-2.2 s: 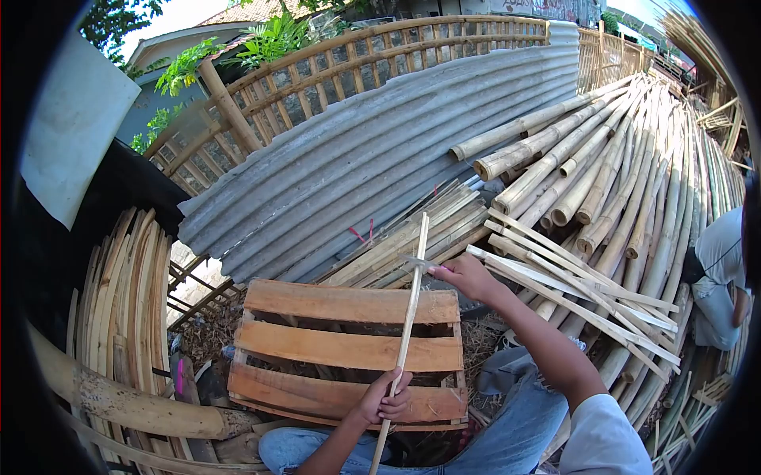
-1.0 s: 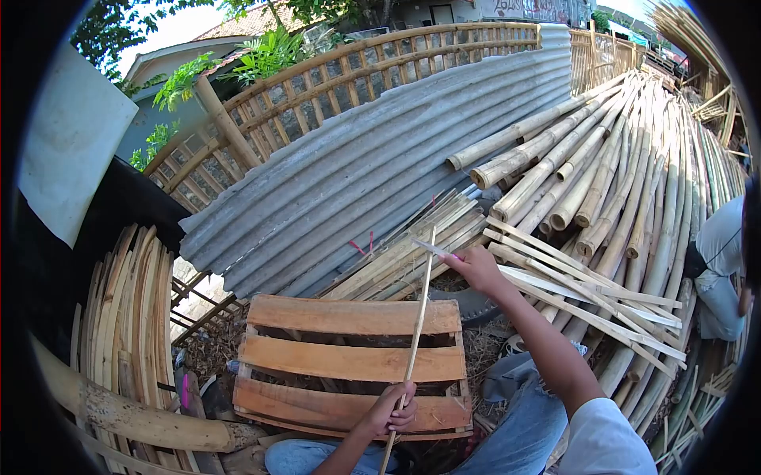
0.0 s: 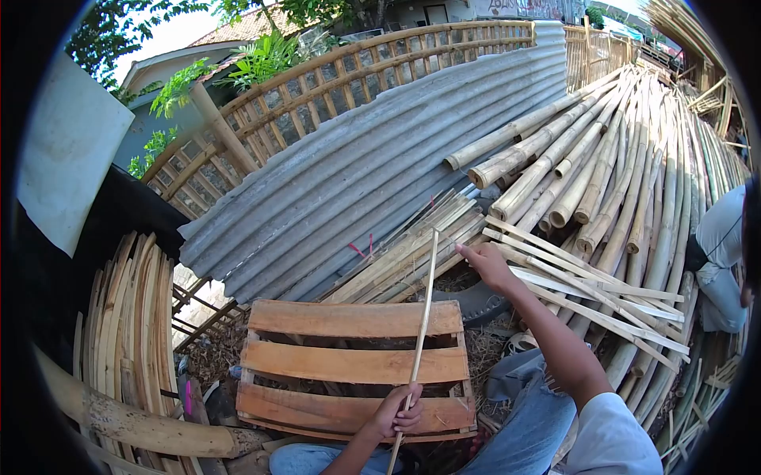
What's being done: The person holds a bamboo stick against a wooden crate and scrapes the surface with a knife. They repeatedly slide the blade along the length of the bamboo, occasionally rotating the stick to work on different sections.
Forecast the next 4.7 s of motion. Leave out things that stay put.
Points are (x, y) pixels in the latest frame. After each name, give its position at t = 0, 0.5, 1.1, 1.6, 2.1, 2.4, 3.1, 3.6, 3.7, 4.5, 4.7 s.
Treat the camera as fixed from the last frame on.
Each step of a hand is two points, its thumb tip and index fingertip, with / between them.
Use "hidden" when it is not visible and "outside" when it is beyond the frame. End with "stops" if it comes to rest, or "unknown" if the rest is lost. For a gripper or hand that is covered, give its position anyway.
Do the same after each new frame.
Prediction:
thin bamboo strip: (419, 349) (421, 353) (405, 348) (413, 354) (407, 356) (402, 354) (400, 366) (392, 380) (401, 384) (420, 372) (413, 370)
knife with pink handle: (457, 246) (440, 261) (421, 309) (431, 286) (427, 272) (403, 330) (407, 349) (411, 332) (432, 270) (441, 261) (428, 287)
left hand: (409, 383)/(411, 405) (413, 383)/(413, 406) (390, 379)/(393, 403) (406, 382)/(407, 405) (402, 378)/(404, 399) (399, 374)/(400, 394) (400, 375)/(401, 393) (398, 378)/(397, 394) (406, 383)/(404, 399) (420, 389)/(416, 407) (413, 384)/(410, 402)
right hand: (458, 247)/(476, 267) (445, 258)/(467, 275) (428, 305)/(451, 306) (431, 295)/(454, 299) (427, 284)/(446, 297) (406, 333)/(436, 331) (411, 347)/(435, 338) (409, 338)/(432, 332) (426, 282)/(447, 290) (441, 263)/(462, 274) (424, 290)/(439, 292)

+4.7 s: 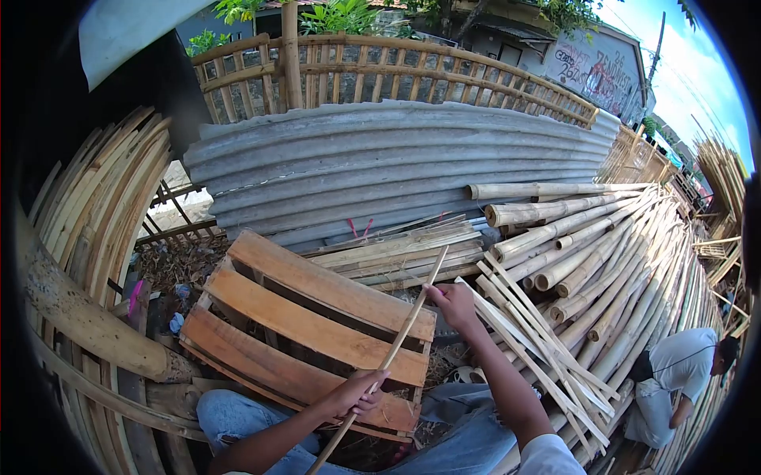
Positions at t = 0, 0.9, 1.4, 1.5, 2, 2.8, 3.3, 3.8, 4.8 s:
thin bamboo strip: (389, 359) (397, 360) (386, 345) (381, 345) (390, 352) (393, 359) (390, 366) (396, 359) (401, 362)
knife with pink handle: (428, 289) (486, 268) (424, 286) (410, 306) (424, 292) (427, 299) (457, 270) (453, 270) (461, 264)
left hand: (385, 372)/(374, 389) (389, 366)/(381, 388) (377, 361)/(369, 383) (373, 357)/(367, 380) (382, 371)/(375, 392) (387, 373)/(379, 390) (382, 378)/(374, 397) stops
right hand: (425, 289)/(434, 297) (480, 271)/(485, 285) (427, 291)/(439, 310) (415, 307)/(431, 319) (434, 286)/(444, 301) (430, 298)/(447, 313) (454, 275)/(464, 295) (454, 274)/(464, 294) (462, 270)/(467, 287)

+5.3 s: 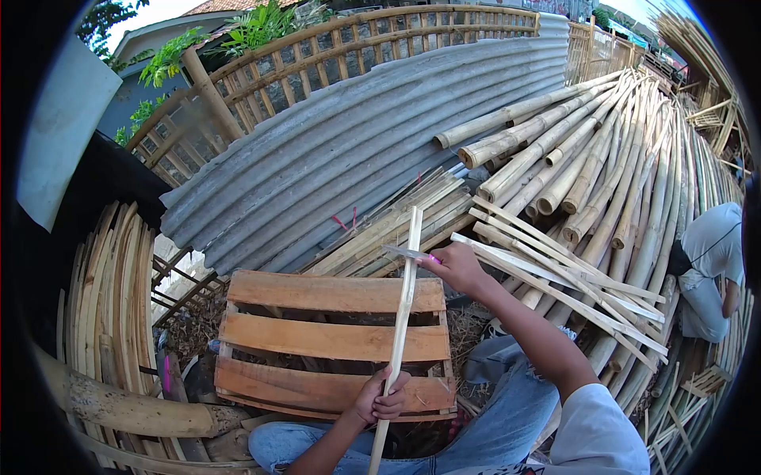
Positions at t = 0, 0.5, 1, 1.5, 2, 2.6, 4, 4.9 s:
thin bamboo strip: (400, 337) (391, 353) (379, 348) (373, 347) (380, 347) (379, 347) (391, 357) (400, 355)
knife with pink handle: (420, 255) (417, 259) (385, 324) (378, 333) (387, 294) (381, 330) (423, 247) (417, 275)
left hand: (387, 365)/(389, 392) (387, 356)/(388, 379) (379, 350)/(381, 370) (370, 349)/(372, 373) (377, 353)/(378, 377) (378, 354)/(380, 377) (389, 363)/(389, 384) (399, 362)/(397, 379)
right hand: (421, 260)/(441, 267) (419, 267)/(443, 271) (391, 326)/(417, 320) (385, 330)/(408, 326) (391, 309)/(417, 312) (388, 326)/(414, 325) (424, 258)/(446, 268) (415, 282)/(443, 282)

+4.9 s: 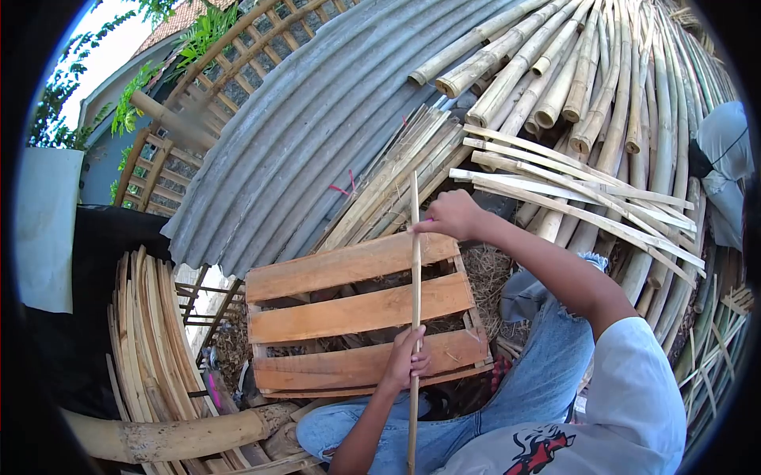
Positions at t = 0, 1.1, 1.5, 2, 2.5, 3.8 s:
thin bamboo strip: (416, 317) (394, 304) (401, 296) (401, 299) (406, 326) (406, 334)
knife with pink handle: (415, 227) (406, 232) (407, 220) (410, 196) (409, 236) (413, 244)
left hand: (417, 324)/(419, 343) (396, 311)/(400, 330) (405, 316)/(407, 335) (405, 310)/(408, 329) (411, 307)/(412, 324) (404, 307)/(394, 298)
right hand: (414, 236)/(446, 228) (406, 239)/(435, 232) (409, 227)/(440, 225) (408, 202)/(439, 209) (411, 239)/(439, 232) (411, 250)/(437, 244)

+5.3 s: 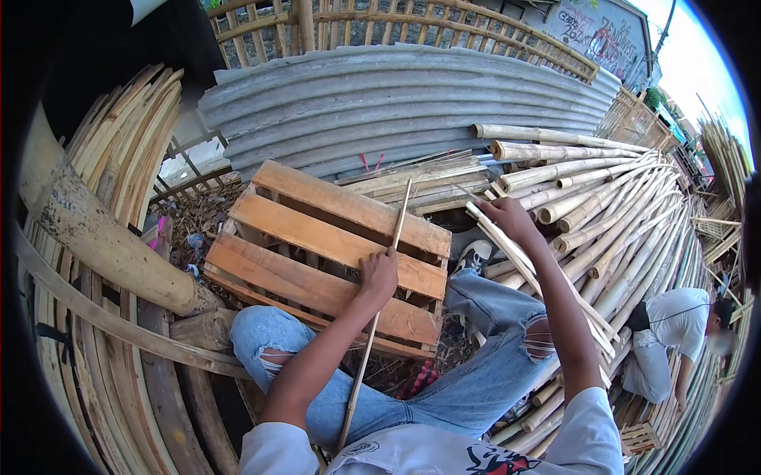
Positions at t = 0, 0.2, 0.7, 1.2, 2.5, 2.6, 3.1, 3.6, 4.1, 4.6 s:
thin bamboo strip: (378, 309) (381, 304) (369, 298) (357, 308) (359, 291) (360, 291) (359, 289) stops
knife with pink handle: (477, 198) (432, 221) (435, 200) (397, 217) (376, 228) (389, 207) (377, 220) (371, 218) (369, 211) (375, 205)
left hand: (389, 263)/(388, 256) (389, 267)/(387, 262) (384, 254)/(375, 255) (364, 268)/(358, 265) (366, 262)/(362, 259) stops
right hand: (476, 205)/(491, 222) (435, 222)/(454, 235) (435, 204)/(453, 219) (399, 219)/(419, 228) (382, 227)/(399, 237) (387, 216)/(405, 227) (379, 220)/(397, 230) (378, 214)/(395, 224) (373, 209)/(392, 218) (381, 197)/(398, 209)

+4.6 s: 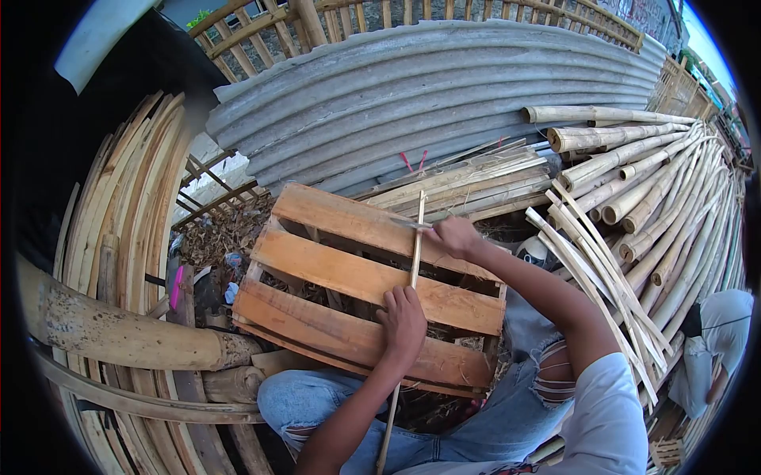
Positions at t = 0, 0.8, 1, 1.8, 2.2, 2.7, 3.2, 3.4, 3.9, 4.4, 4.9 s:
knife with pink handle: (420, 227) (427, 194) (414, 260) (419, 261) (453, 214) (412, 265) (428, 221) (418, 260) (423, 250) (428, 228) (458, 182)
right hand: (426, 219)/(447, 228) (432, 201)/(455, 216) (422, 264)/(444, 270) (430, 250)/(452, 258) (450, 219)/(464, 228) (417, 270)/(440, 269) (430, 232)/(453, 242) (423, 263)/(446, 268) (428, 250)/(452, 254) (431, 227)/(454, 238) (450, 189)/(467, 195)

